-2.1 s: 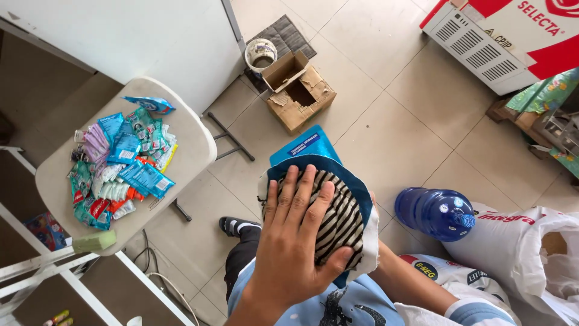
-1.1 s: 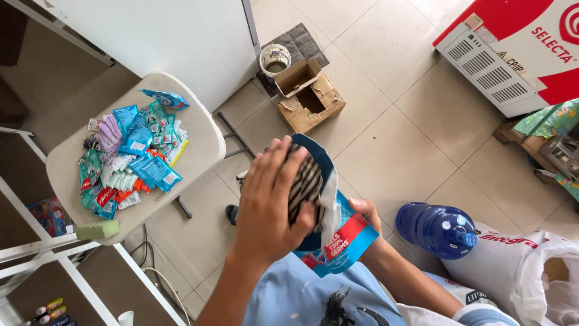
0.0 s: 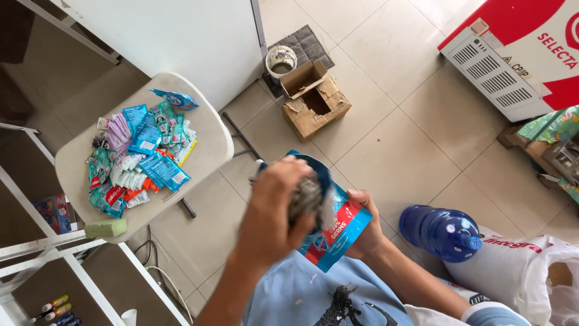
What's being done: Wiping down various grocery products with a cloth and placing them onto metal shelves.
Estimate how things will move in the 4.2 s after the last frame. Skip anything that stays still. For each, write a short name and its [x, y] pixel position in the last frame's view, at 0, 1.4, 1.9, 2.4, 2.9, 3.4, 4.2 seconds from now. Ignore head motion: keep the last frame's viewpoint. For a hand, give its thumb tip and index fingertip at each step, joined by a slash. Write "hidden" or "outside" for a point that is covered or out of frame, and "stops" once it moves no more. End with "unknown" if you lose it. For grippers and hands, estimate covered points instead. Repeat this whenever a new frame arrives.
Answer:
blue Joy dishwashing refill pouch: [337, 222] [149, 200] [150, 200] [136, 218] [118, 190] [87, 182] [79, 247]
striped cloth with blue trim and grey back: [305, 195] [132, 268] [97, 274] [36, 248] [40, 224] [2, 215] [45, 251]
left hand: [314, 207]/[305, 167] [147, 300]/[158, 247] [117, 300]/[122, 251] [27, 239]/[24, 213] [40, 209]/[31, 205] outside [51, 251]/[44, 239]
right hand: [351, 188]/[312, 191] [215, 199]/[159, 215] [205, 215]/[177, 217] [160, 204]/[134, 210] [134, 164]/[121, 180] [99, 159]/[87, 171] [91, 263]/[75, 209]

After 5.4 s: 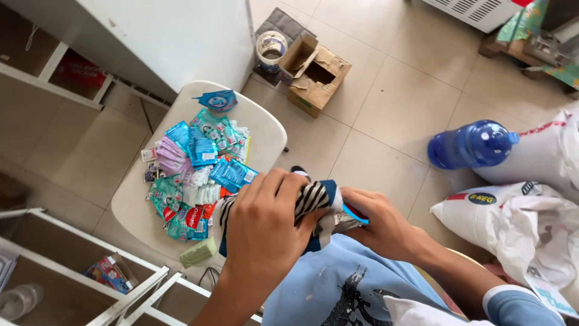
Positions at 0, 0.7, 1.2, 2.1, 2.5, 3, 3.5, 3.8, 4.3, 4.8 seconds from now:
blue Joy dishwashing refill pouch: [347, 218] [354, 225] [325, 218] [287, 184] [261, 195] [225, 265] outside outside outside outside
striped cloth with blue trim and grey back: [299, 208] [311, 216] [274, 216] [241, 204] [240, 240] outside outside outside outside outside
left hand: [323, 213]/[305, 186] [334, 216]/[313, 192] [287, 206]/[270, 190] [243, 201]/[228, 183] [266, 231]/[244, 211] [218, 312]/[201, 302] outside outside outside outside
right hand: [338, 235]/[326, 210] [340, 236]/[333, 213] [327, 224]/[305, 196] [309, 181]/[265, 170] [274, 198]/[231, 195] [247, 256]/[195, 268] outside outside outside outside

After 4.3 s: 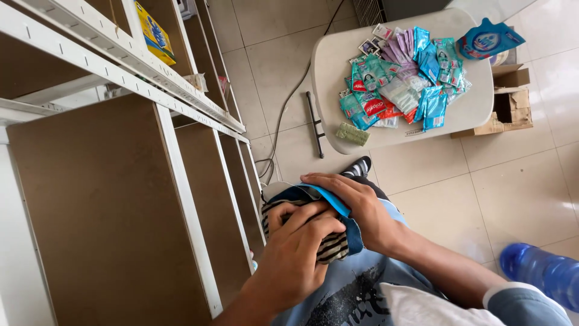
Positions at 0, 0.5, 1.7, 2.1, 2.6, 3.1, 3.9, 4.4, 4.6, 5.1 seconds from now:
blue Joy dishwashing refill pouch: [329, 200] [320, 200] [315, 221] [346, 235] [390, 243] [562, 252] outside outside outside outside
striped cloth with blue trim and grey back: [309, 225] [300, 225] [256, 225] [314, 228] [384, 221] outside outside outside [489, 190] hidden
left hand: [323, 255]/[338, 227] [319, 243]/[326, 225] [269, 217]/[259, 190] [318, 223]/[331, 197] [392, 226]/[390, 199] outside outside outside [496, 201]/[488, 190] [390, 216]/[387, 214]
right hand: [325, 217]/[308, 176] [319, 215]/[300, 176] [325, 240]/[300, 206] [344, 246]/[332, 217] [379, 251]/[372, 230] [538, 250]/[546, 222] outside outside outside outside

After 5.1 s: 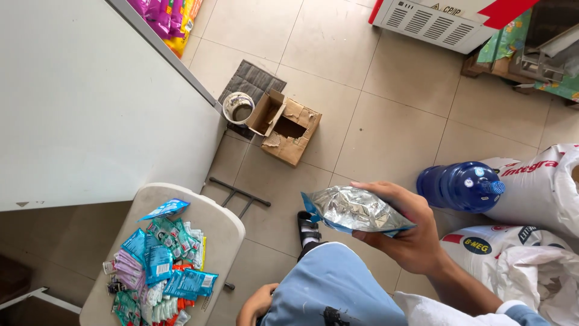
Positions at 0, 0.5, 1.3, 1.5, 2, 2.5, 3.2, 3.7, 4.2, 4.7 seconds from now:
blue Joy dishwashing refill pouch: [356, 211] [357, 203] [351, 198] [333, 202] [365, 181] [378, 200] [365, 231] [359, 248] [391, 239] [404, 287]
striped cloth with blue trim and grey back: hidden hidden [254, 303] [262, 246] [311, 193] [317, 201] [324, 218] [316, 224] [337, 236] [348, 248]
left hand: [284, 294]/[286, 287] [280, 295]/[280, 289] [253, 283]/[250, 271] [260, 250]/[253, 222] [359, 213]/[327, 159] [366, 215]/[323, 166] [341, 220]/[305, 176] [324, 202]/[310, 199] [389, 263]/[355, 208] [411, 288]/[390, 231]
right hand: [355, 233]/[358, 185] [354, 226]/[356, 180] [357, 207]/[351, 163] [347, 199]/[336, 159] [383, 192]/[338, 175] [392, 200]/[344, 184] [398, 218]/[344, 191] [396, 232]/[346, 216] [408, 207]/[341, 213] [361, 213]/[327, 206]

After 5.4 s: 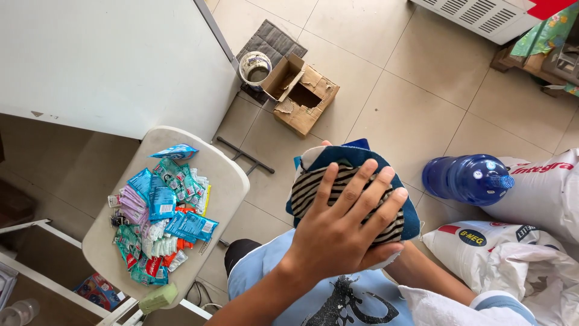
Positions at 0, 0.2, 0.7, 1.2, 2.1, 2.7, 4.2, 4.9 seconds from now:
blue Joy dishwashing refill pouch: [358, 149] [370, 251] [357, 223] [356, 186] [328, 233] [306, 276] [297, 312] [286, 260]
striped cloth with blue trim and grey back: [351, 195] [332, 184] [307, 199] [311, 220] [276, 228] [248, 270] outside outside
left hand: [402, 241]/[399, 192] [389, 222]/[379, 170] [322, 181]/[301, 174] [311, 205]/[299, 176] [295, 218]/[278, 206] [255, 268]/[248, 254] outside outside/[288, 319]
right hand: [344, 167]/[311, 157] [330, 180]/[298, 179] [367, 199]/[322, 208] [366, 202]/[354, 182] [342, 237]/[331, 207] [312, 282]/[302, 258] [308, 324]/[304, 300] outside/[301, 263]

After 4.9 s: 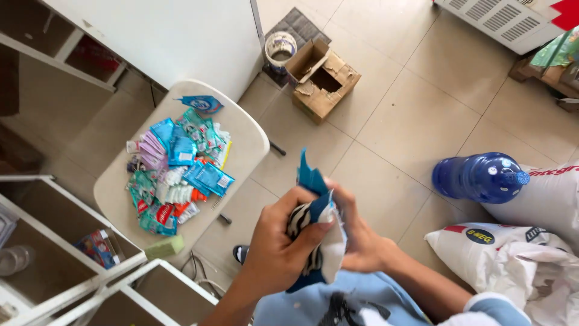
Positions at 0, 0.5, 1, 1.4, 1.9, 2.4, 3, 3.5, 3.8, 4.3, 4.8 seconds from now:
blue Joy dishwashing refill pouch: [313, 181] [383, 173] [396, 163] [401, 168] [393, 168] [382, 170] [389, 142] [367, 170] [365, 168] [376, 167] [384, 165]
striped cloth with blue trim and grey back: [317, 240] [286, 166] [330, 146] [371, 134] [363, 121] [329, 145] [308, 149] [300, 158] [310, 137] [335, 121] [298, 105]
left hand: [327, 222]/[320, 214] [348, 182]/[347, 164] [312, 129]/[343, 121] [378, 119]/[371, 118] [360, 110]/[351, 115] [309, 140]/[321, 139] [288, 264]/[287, 268] [267, 178]/[283, 159] [297, 155]/[317, 142] [343, 122]/[336, 125] [310, 103]/[295, 98]
right hand: [322, 266]/[329, 181] [415, 180]/[378, 168] [431, 155]/[395, 148] [428, 154]/[391, 152] [418, 158]/[385, 159] [408, 149]/[371, 155] [413, 127]/[382, 129] [393, 148]/[360, 154] [394, 154]/[362, 155] [401, 157]/[368, 155] [408, 149]/[373, 147]

